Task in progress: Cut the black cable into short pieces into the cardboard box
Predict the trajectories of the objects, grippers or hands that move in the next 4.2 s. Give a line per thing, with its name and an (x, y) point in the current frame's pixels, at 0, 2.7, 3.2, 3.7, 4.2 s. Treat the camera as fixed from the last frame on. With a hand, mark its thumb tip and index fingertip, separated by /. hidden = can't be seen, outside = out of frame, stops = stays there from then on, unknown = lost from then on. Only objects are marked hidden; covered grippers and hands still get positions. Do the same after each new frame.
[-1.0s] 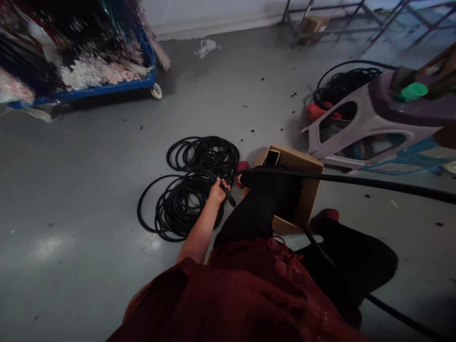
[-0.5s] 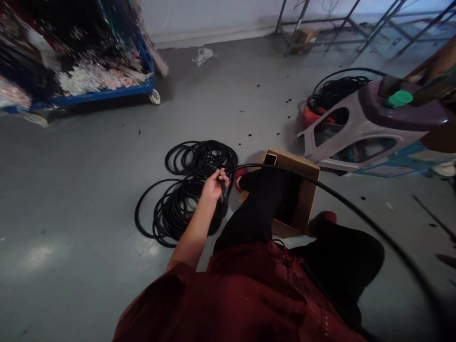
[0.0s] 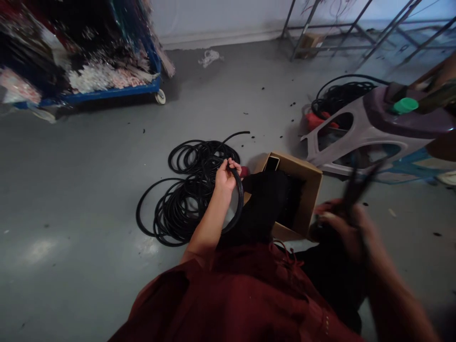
black cable length: (239, 198) (274, 201) (244, 221) (285, 211) (308, 246)
black scissors: (351, 201) (403, 272) (414, 334) (361, 266) (343, 267)
right hand: (323, 213)/(330, 207) (433, 335)/(367, 264) outside/(401, 339) (373, 300)/(356, 272) (340, 296)/(324, 268)

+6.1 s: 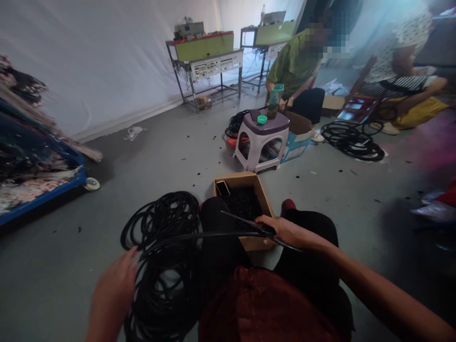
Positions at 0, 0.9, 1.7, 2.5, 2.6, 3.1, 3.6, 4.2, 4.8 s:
black cable length: (203, 235) (231, 218) (237, 228) (249, 242) (254, 244) (272, 245) (262, 240) (238, 220) (232, 211)
black scissors: (258, 227) (264, 200) (261, 212) (271, 213) (265, 222) (276, 233) (268, 229) (259, 229) (265, 231)
left hand: (137, 265)/(140, 253) (201, 239)/(204, 234) (224, 242)/(226, 235) (239, 264)/(241, 259) (250, 262)/(253, 255) (269, 250)/(269, 243) (255, 244)/(255, 241) (236, 225)/(233, 222) (237, 217)/(232, 212)
right hand: (270, 239)/(256, 227) (267, 216)/(260, 204) (265, 228)/(256, 213) (273, 231)/(267, 220) (269, 238)/(263, 227) (283, 248)/(277, 240) (274, 247)/(271, 240) (254, 244)/(254, 230) (260, 236)/(261, 229)

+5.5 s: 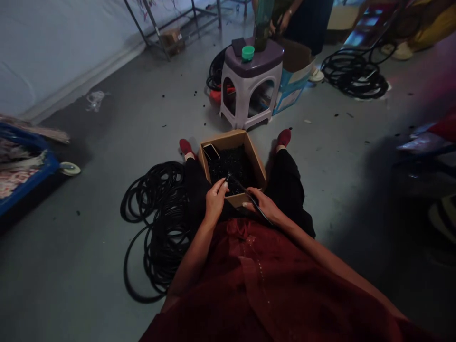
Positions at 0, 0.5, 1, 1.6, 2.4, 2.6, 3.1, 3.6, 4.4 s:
black cable length: (226, 181) (231, 186) (233, 185) (233, 189) (233, 190) (233, 189) (231, 189) (231, 189) (226, 182)
black scissors: (247, 193) (248, 196) (248, 195) (248, 190) (251, 189) (250, 189) (247, 188) (248, 189) (249, 184)
left hand: (226, 183)/(226, 178) (231, 189)/(232, 183) (232, 189)/(234, 182) (235, 194)/(234, 185) (228, 198)/(229, 191) (226, 197)/(227, 191) (226, 198)/(226, 192) (226, 198)/(226, 191) (222, 193)/(220, 187)
right hand: (244, 204)/(244, 193) (243, 205)/(243, 192) (244, 203)/(243, 194) (252, 201)/(248, 194) (254, 200)/(250, 194) (253, 198)/(250, 194) (251, 197)/(248, 194) (251, 197)/(249, 194) (247, 193)/(246, 192)

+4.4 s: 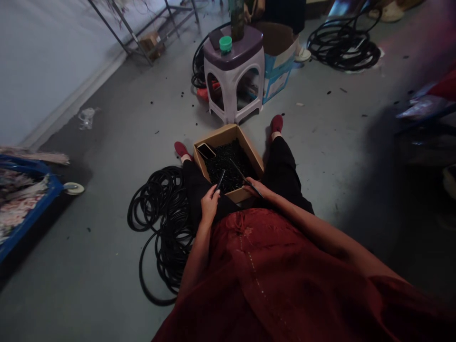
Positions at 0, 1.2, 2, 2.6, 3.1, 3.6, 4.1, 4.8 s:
black scissors: (244, 178) (241, 185) (242, 186) (243, 184) (243, 183) (245, 182) (240, 183) (233, 184)
left hand: (218, 191)/(216, 185) (221, 194)/(221, 188) (221, 194)/(221, 188) (223, 192)/(224, 188) (224, 192)/(225, 188) (222, 183)/(224, 181) (216, 188)/(218, 184) (218, 184)/(217, 177)
right hand: (244, 187)/(243, 185) (240, 196)/(241, 189) (242, 195)/(241, 191) (246, 194)/(244, 191) (246, 193)/(245, 191) (246, 188)/(245, 186) (241, 194)/(241, 189) (234, 195)/(235, 191)

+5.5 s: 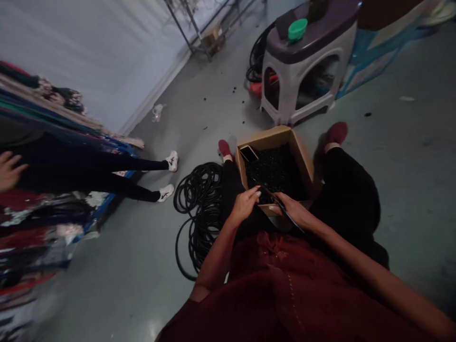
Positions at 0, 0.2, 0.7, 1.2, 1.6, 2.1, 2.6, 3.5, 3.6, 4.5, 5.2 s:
black cable length: (259, 191) (261, 187) (269, 181) (251, 189) (259, 178) (262, 180) (266, 183) (266, 186) (266, 186) (264, 184) (257, 183)
black scissors: (274, 198) (274, 194) (282, 185) (276, 181) (275, 181) (279, 185) (279, 189) (280, 192) (280, 192) (280, 195) (282, 198)
left hand: (258, 193)/(259, 187) (260, 190)/(261, 185) (270, 180)/(270, 178) (260, 173)/(269, 181) (261, 177)/(264, 184) (264, 182)/(266, 180) (268, 183)/(269, 185) (269, 185)/(267, 191) (269, 186)/(267, 191) (266, 185)/(267, 190) (258, 183)/(258, 181)
right hand: (271, 206)/(269, 199) (274, 204)/(272, 199) (285, 197)/(279, 193) (275, 188)/(271, 184) (274, 192)/(273, 185) (279, 195)/(278, 191) (281, 198)/(280, 195) (282, 198)/(280, 197) (282, 198)/(280, 197) (282, 203)/(281, 201) (279, 207)/(280, 203)

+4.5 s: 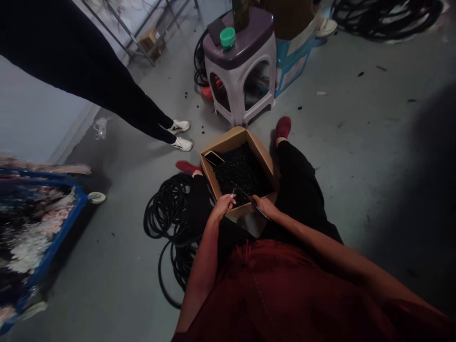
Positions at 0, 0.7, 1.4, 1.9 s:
left hand: (235, 194)/(237, 198) (226, 195)/(226, 192) (231, 198)/(230, 193) (233, 199)/(233, 194)
right hand: (253, 206)/(253, 204) (251, 214)/(251, 208) (246, 217)/(247, 208) (245, 216)/(247, 207)

